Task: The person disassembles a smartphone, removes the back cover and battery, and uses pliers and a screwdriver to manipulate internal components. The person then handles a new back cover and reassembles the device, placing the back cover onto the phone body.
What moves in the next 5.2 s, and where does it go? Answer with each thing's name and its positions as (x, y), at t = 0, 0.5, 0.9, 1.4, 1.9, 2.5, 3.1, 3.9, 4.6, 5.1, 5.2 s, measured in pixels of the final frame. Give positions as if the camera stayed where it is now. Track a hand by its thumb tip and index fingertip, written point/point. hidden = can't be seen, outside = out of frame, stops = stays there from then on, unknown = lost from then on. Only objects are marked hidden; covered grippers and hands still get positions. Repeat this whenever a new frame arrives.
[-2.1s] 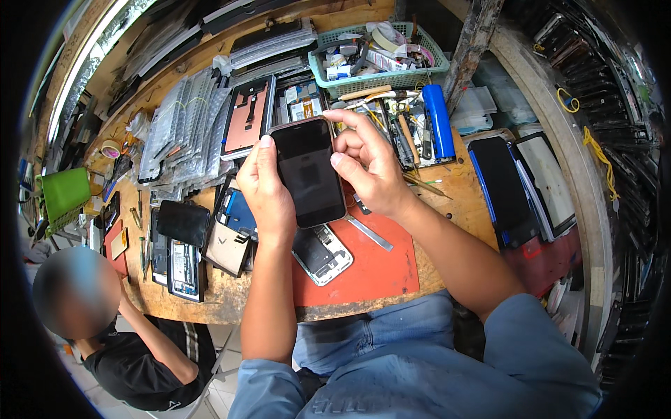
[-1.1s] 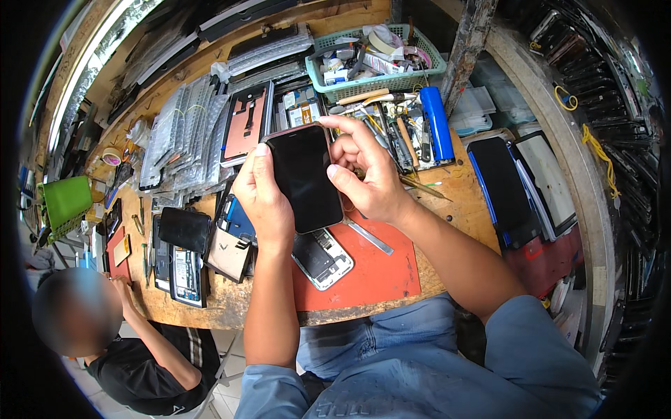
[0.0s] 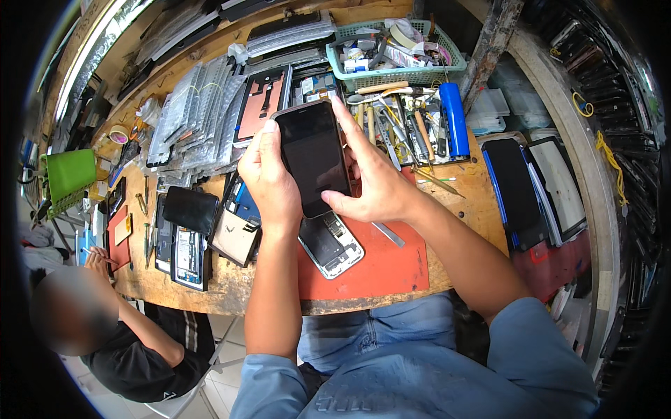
black smartphone: (315, 159) (314, 160) (313, 160) (334, 169) (331, 168) (330, 167) (330, 168) (323, 165) (317, 164) stops
left hand: (266, 122)/(293, 125) (264, 124)/(291, 134) (264, 126)/(290, 127) (298, 130)/(305, 159) (286, 128)/(309, 141) (284, 128)/(309, 134) (285, 130)/(307, 141) (274, 127)/(301, 136) (265, 129)/(290, 132) stops
right hand: (327, 197)/(339, 97) (346, 159)/(340, 99) (345, 153)/(337, 98) (359, 132)/(363, 118) (348, 153)/(354, 113) (359, 132)/(351, 112) (355, 133)/(351, 106) (351, 163)/(343, 102) (348, 180)/(337, 101) stops

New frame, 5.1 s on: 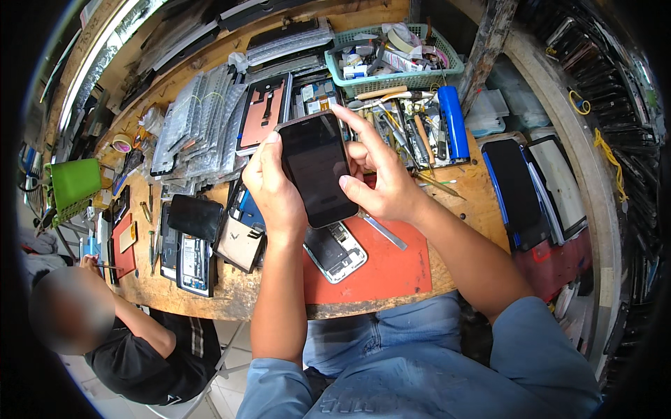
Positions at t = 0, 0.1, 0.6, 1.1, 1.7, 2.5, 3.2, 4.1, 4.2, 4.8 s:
black smartphone: (319, 169) (318, 168) (318, 168) (321, 168) (302, 161) (321, 164) (313, 164) stops
left hand: (269, 136)/(295, 140) (266, 134)/(293, 139) (270, 133)/(294, 138) (270, 132)/(296, 136) (248, 129)/(272, 129) (272, 128)/(298, 136) (261, 129)/(288, 128) stops
right hand: (345, 182)/(338, 106) (347, 181)/(338, 105) (345, 174)/(338, 105) (346, 175)/(340, 106) (343, 193)/(323, 154) (341, 171)/(334, 155) (343, 182)/(331, 163) stops

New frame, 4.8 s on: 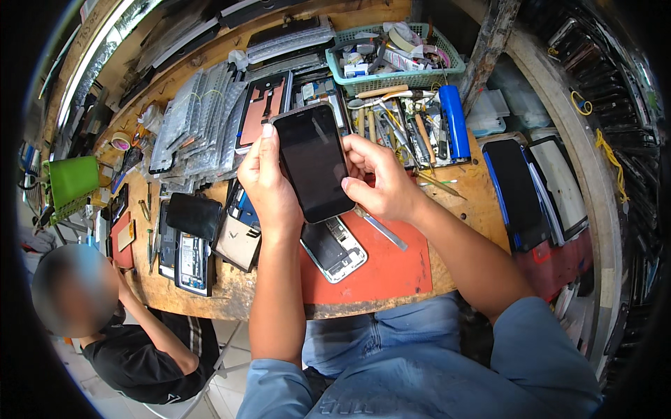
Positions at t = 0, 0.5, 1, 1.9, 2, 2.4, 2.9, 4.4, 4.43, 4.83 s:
black smartphone: (315, 163) (314, 161) (306, 159) (307, 160) (306, 159) (309, 159) (331, 167) (310, 164) (309, 164) (319, 160)
left hand: (264, 126)/(290, 128) (263, 125)/(289, 129) (256, 125)/(279, 124) (253, 127)/(279, 123) (252, 127)/(281, 124) (257, 124)/(284, 126) (286, 129)/(312, 133) (257, 129)/(284, 131) (258, 130)/(283, 131) (266, 128)/(292, 130)
right hand: (346, 183)/(331, 161) (327, 200)/(325, 134) (351, 203)/(324, 135) (348, 203)/(323, 135) (348, 201)/(324, 134) (350, 197)/(324, 140) (331, 173)/(332, 139) (342, 197)/(327, 154) (340, 196)/(326, 154) (327, 191)/(327, 145)

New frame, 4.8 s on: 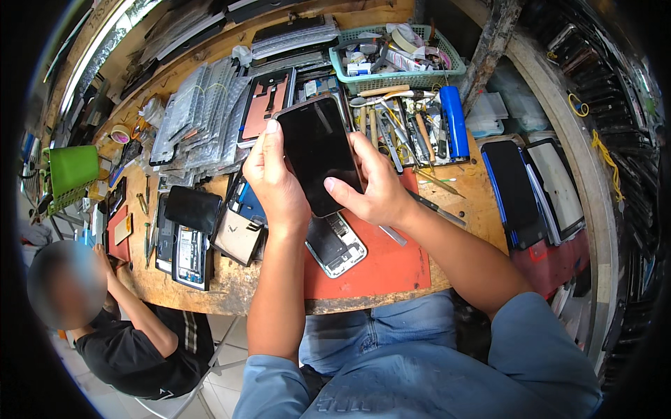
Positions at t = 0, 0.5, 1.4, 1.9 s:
left hand: (269, 123)/(294, 125) (269, 124)/(290, 127) (262, 121)/(281, 122) (264, 123)/(283, 126)
right hand: (327, 187)/(328, 141) (328, 189)/(332, 129) (339, 188)/(327, 132) (336, 195)/(339, 128)

